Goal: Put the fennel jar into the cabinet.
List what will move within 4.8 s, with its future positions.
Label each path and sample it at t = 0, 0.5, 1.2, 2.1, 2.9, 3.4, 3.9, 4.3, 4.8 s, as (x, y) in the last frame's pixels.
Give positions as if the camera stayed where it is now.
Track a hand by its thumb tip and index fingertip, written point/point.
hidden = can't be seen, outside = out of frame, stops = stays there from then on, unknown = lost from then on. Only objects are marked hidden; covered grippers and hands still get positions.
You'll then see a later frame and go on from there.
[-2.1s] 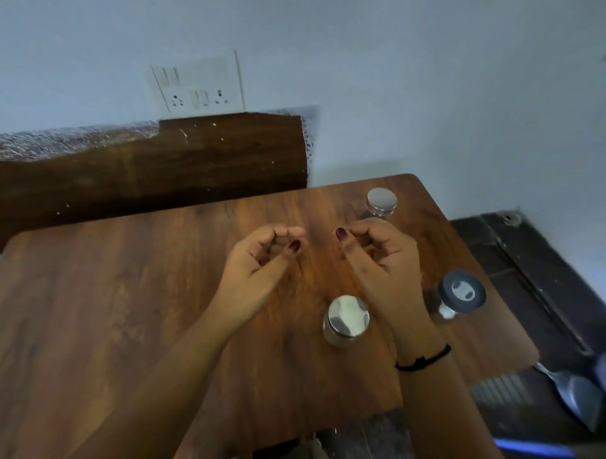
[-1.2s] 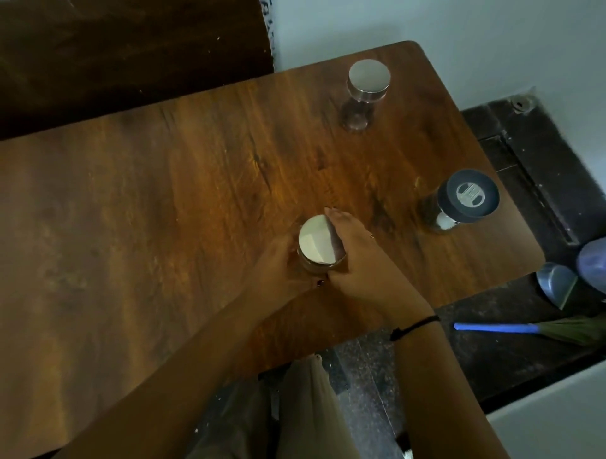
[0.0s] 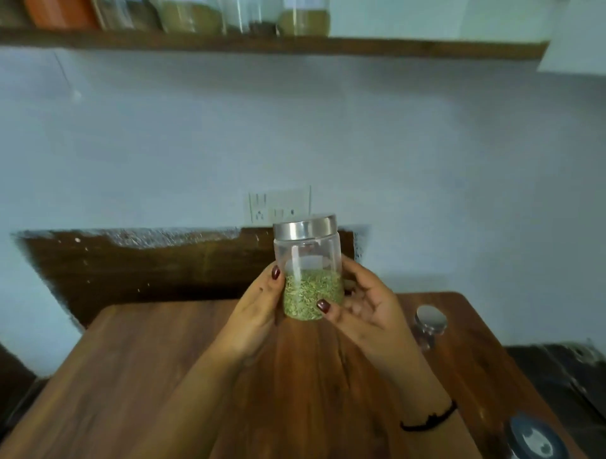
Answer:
fennel jar with steel lid: (309, 268) (288, 233) (288, 223) (307, 224) (306, 212) (276, 218) (270, 214) (270, 212) (257, 216)
left hand: (294, 267)/(313, 260) (257, 224)/(287, 216) (261, 214)/(289, 202) (314, 248)/(301, 217) (268, 223)/(272, 203) (248, 201)/(302, 203) (265, 214)/(287, 203) (198, 184)/(283, 192) (220, 193)/(287, 197)
right hand: (323, 310)/(334, 258) (280, 276)/(301, 221) (270, 268)/(306, 206) (280, 261)/(347, 203) (292, 260)/(329, 210) (295, 258)/(298, 226) (251, 269)/(302, 207) (251, 265)/(297, 211) (260, 262)/(309, 207)

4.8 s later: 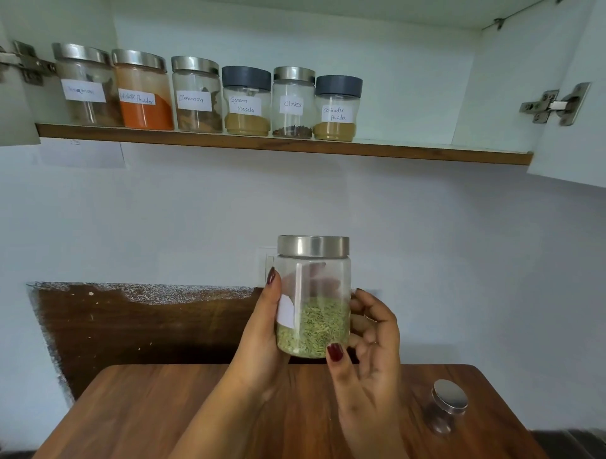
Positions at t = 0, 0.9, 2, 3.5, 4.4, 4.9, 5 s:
fennel jar with steel lid: (313, 296) (325, 312) (330, 250) (404, 110) (390, 107) (395, 109) (395, 109)
left hand: (283, 275)/(330, 275) (300, 283)/(342, 283) (323, 238)/(331, 232) (394, 107)/(375, 94) (381, 125)/(371, 94) (390, 131)/(382, 109) (402, 151)/(399, 135)
right hand: (322, 341)/(353, 287) (334, 354)/(336, 294) (325, 298)/(353, 250) (393, 142)/(421, 105) (382, 133)/(407, 109) (405, 129)/(418, 114) (413, 149)/(416, 145)

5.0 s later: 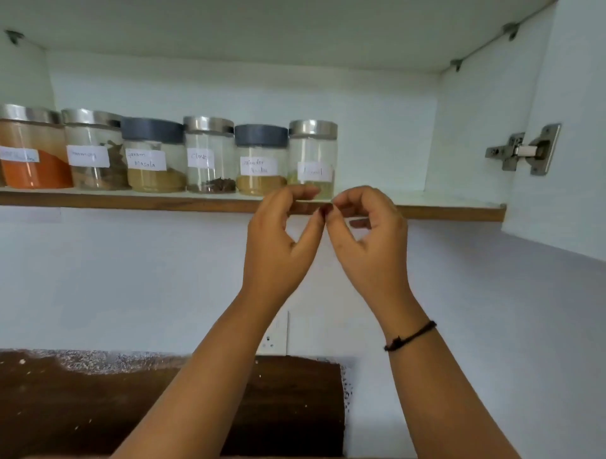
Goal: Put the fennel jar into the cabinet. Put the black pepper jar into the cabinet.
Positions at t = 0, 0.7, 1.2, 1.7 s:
left hand: (318, 209)/(314, 189) outside outside outside
right hand: (331, 208)/(336, 202) outside outside outside

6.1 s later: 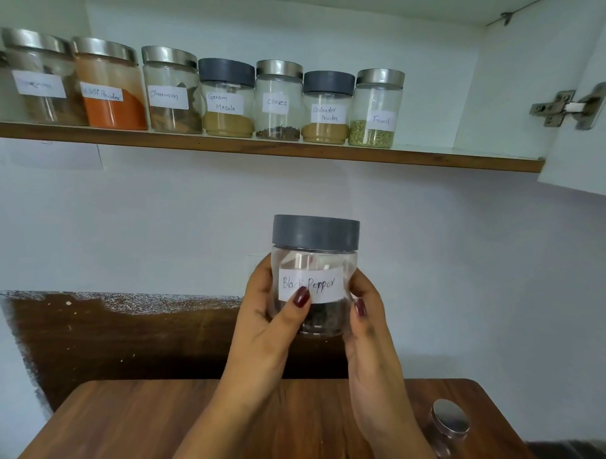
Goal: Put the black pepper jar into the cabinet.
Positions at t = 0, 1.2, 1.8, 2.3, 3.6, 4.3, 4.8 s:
black pepper jar with grey lid: (314, 275) (428, 207) (432, 131) (442, 117) (422, 117) stops
left hand: (313, 293)/(303, 251) (439, 237)/(397, 178) (440, 149)/(418, 117) (451, 132)/(423, 94) (422, 142)/(423, 116) (443, 171)/(447, 157) (377, 291)/(384, 283)
right hand: (352, 304)/(334, 261) (441, 249)/(465, 206) (446, 158)/(467, 128) (453, 140)/(467, 119) (441, 135)/(445, 125) (454, 169)/(448, 160) (421, 305)/(410, 303)

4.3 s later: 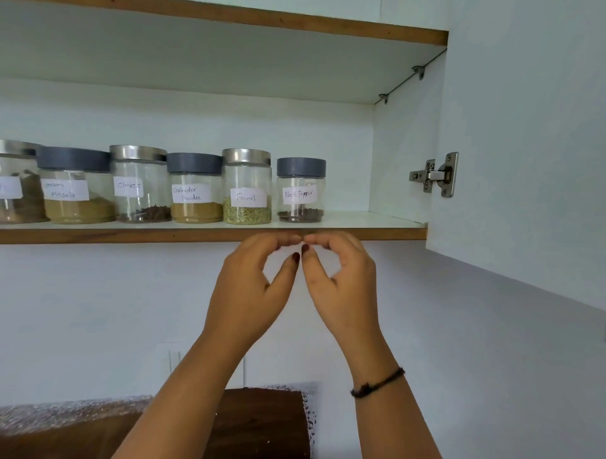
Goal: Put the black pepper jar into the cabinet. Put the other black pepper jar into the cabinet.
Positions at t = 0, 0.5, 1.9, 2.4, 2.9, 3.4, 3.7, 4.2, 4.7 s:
black pepper jar with steel lid: hidden hidden outside outside outside outside outside (102, 451) (58, 429)
left hand: (294, 251)/(300, 235) (214, 415)/(231, 398) outside outside outside outside (247, 425)/(266, 403) (40, 393)/(150, 392) outside/(85, 363)
right hand: (307, 247)/(305, 237) (246, 442)/(236, 439) outside outside outside outside outside/(299, 442) outside/(150, 411) outside/(110, 400)

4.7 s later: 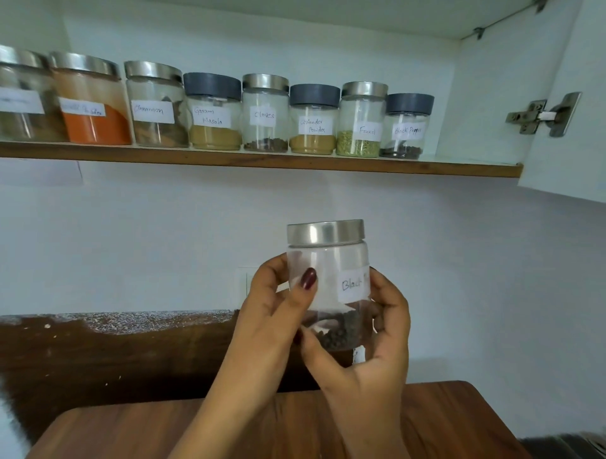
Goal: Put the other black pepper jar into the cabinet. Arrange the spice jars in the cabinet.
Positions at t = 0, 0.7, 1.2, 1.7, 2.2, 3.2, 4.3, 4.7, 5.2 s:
black pepper jar with steel lid: (329, 285) (312, 280) (402, 235) (470, 156) (470, 130) (455, 128) (443, 135) stops
left hand: (318, 282)/(311, 250) (299, 267)/(323, 254) (385, 266)/(351, 197) (467, 195)/(445, 137) (474, 162)/(453, 119) (477, 160)/(450, 116) (438, 157)/(433, 146) (341, 147)/(339, 140) (172, 128)/(174, 119)
right hand: (292, 341)/(360, 269) (306, 340)/(341, 262) (400, 275)/(432, 225) (473, 186)/(507, 145) (475, 151)/(499, 123) (459, 145)/(478, 122) (440, 139)/(437, 137) (352, 138)/(347, 142) (194, 136)/(193, 142)

